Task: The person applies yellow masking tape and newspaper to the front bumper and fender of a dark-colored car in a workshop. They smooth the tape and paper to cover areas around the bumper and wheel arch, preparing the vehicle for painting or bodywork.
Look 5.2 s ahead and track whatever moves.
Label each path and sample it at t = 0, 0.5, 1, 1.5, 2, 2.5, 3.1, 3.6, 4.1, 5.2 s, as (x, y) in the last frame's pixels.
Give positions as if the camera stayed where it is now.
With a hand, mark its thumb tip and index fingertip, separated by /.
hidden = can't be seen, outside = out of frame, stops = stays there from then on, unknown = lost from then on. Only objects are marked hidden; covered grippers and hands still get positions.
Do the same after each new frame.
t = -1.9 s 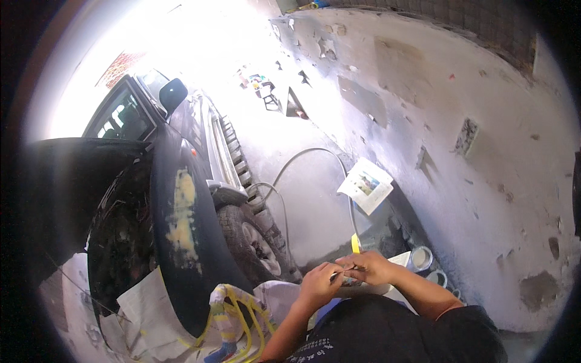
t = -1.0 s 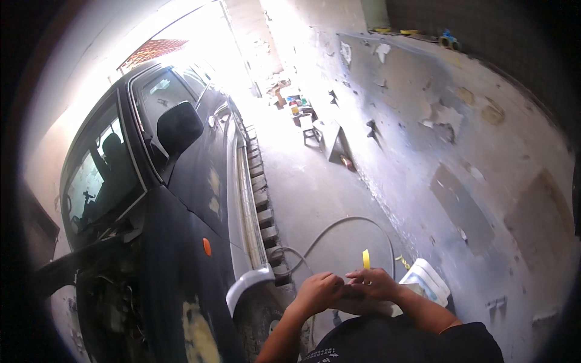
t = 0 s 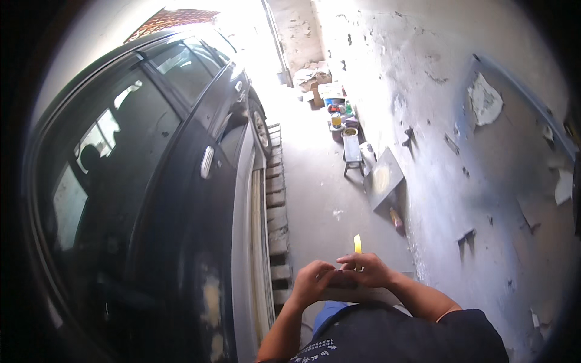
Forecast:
yellow masking tape roll: (359, 246) (324, 139) (314, 102) (305, 89) (314, 85) (292, 62) (284, 63) (292, 62) (289, 65) (280, 62)
newspaper sheet: (350, 291) (314, 166) (286, 104) (270, 86) (274, 74) (284, 64) (278, 65) (284, 65) (282, 68) (273, 67)
left hand: (334, 274)/(331, 269) (304, 153)/(304, 150) (268, 91)/(268, 89) (250, 76)/(249, 74) (252, 65)/(252, 64) (281, 64)/(281, 63) (273, 64)/(273, 63) (291, 39)/(295, 38) (282, 34)/(284, 33) (270, 39)/(271, 39)
right hand: (347, 271)/(339, 260) (314, 155)/(310, 145) (308, 112)/(304, 107) (300, 95)/(297, 93) (308, 88)/(307, 87) (286, 67)/(284, 64) (281, 66)/(279, 64) (289, 64)/(288, 64) (287, 67)/(285, 67) (278, 65)/(277, 65)

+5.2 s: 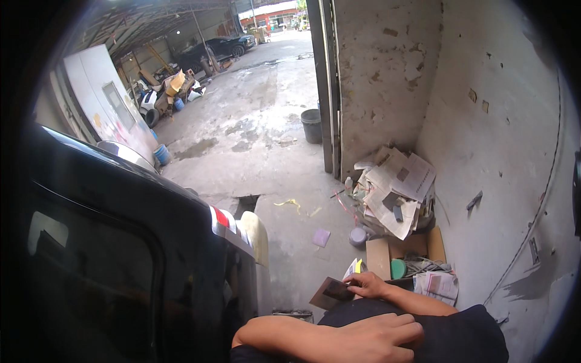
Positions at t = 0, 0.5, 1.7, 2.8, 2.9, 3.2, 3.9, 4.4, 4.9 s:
yellow masking tape roll: (360, 267) (367, 253) (357, 242) outside outside outside hidden hidden hidden
newspaper sheet: (331, 294) (339, 280) (337, 276) outside outside outside hidden hidden hidden
left hand: outside (447, 331)/(468, 324) (447, 270)/(454, 246) outside outside outside unknown
right hand: (349, 289)/(344, 281) (358, 275)/(353, 267) (354, 264)/(347, 258) outside outside outside unknown

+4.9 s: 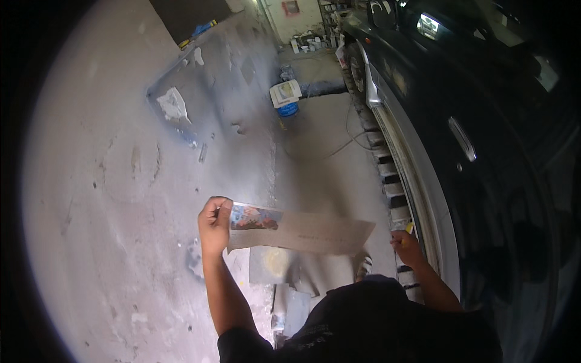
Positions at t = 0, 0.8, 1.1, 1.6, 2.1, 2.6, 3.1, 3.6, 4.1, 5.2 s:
yellow masking tape roll: (410, 229) (314, 108) (312, 97) (309, 73) (306, 53) (307, 44) (326, 35) (329, 34) (328, 30) (341, 36)
newspaper sheet: (298, 232) (293, 125) (293, 108) (299, 82) (294, 63) (297, 53) (311, 44) (317, 41) (314, 38) (326, 46)
left hand: (231, 202)/(232, 205) (288, 114)/(287, 117) (288, 98)/(288, 101) (296, 73)/(298, 76) (291, 60)/(293, 57) (297, 50)/(297, 49) (310, 41)/(310, 40) (319, 38)/(319, 38) (320, 35)/(320, 34) (332, 35)/(334, 36)
right hand: (394, 242)/(393, 233) (293, 132)/(297, 111) (300, 109)/(297, 99) (301, 78)/(300, 74) (298, 59)/(298, 56) (300, 49)/(300, 46) (319, 39)/(319, 37) (321, 38)/(322, 34) (321, 34)/(322, 30) (331, 36)/(335, 33)

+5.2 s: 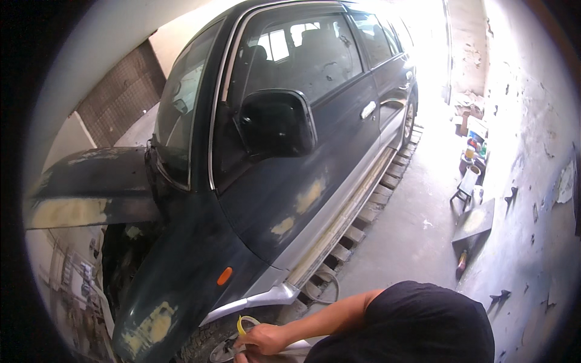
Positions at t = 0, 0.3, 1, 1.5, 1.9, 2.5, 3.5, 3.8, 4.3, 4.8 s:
yellow masking tape roll: (247, 327) (246, 322) (228, 341) (222, 352) (218, 353) (229, 349) (199, 316) (192, 318) hidden hidden
newspaper sheet: (295, 348) outside outside outside outside outside outside outside outside outside
left hand: (251, 351)/(245, 349) (250, 352)/(244, 347) outside outside outside outside outside outside outside outside
right hand: (255, 351)/(238, 346) (258, 346)/(239, 337) outside/(235, 362) outside outside outside/(240, 361) (208, 336)/(200, 330) (202, 332)/(191, 322) outside/(209, 355) (223, 361)/(208, 352)

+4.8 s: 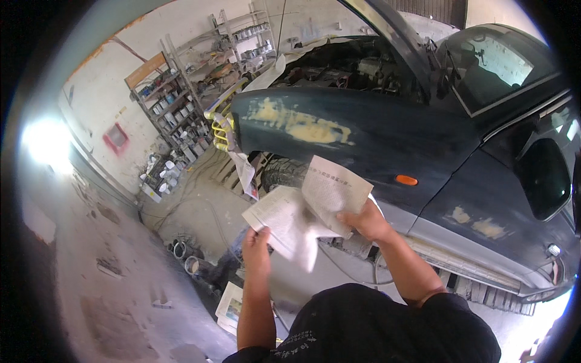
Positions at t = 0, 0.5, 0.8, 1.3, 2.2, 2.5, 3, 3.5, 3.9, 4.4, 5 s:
newspaper sheet: (307, 211) (312, 215) (313, 222) (303, 216) (313, 221) (317, 218) (319, 231) (299, 231) (300, 230) (310, 234) (309, 244)
left hand: (266, 229)/(266, 221) (261, 224)/(262, 220) (257, 223)/(257, 222) (245, 218)/(247, 216) (269, 228)/(270, 220) (267, 225)/(266, 223) (254, 225)/(255, 225) (246, 223)/(247, 219) (247, 230)/(247, 221) (263, 238)/(264, 234) (259, 239)/(261, 237)
right hand: (339, 215)/(337, 195) (357, 199)/(359, 184) (358, 194)/(362, 185) (354, 192)/(350, 181) (354, 212)/(351, 199) (365, 197)/(367, 186) (370, 188)/(375, 177) (347, 230)/(333, 217) (332, 232)/(326, 218) (342, 229)/(335, 216) (345, 216)/(342, 210)

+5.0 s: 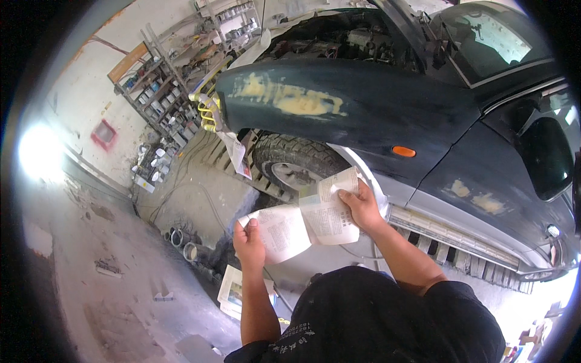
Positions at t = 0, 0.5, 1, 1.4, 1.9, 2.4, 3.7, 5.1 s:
newspaper sheet: (304, 222) (307, 226) (306, 226) (306, 227) (306, 227) (305, 227) (353, 191) (318, 190)
newspaper piece: hidden hidden hidden hidden hidden hidden (246, 237) (245, 294)
right hand: (341, 191)/(338, 185) (341, 189)/(339, 186) (342, 190)/(341, 186) (342, 190)/(341, 187) (342, 191)/(342, 188) (342, 192)/(341, 188) (367, 174)/(368, 173) (309, 208)/(306, 206)

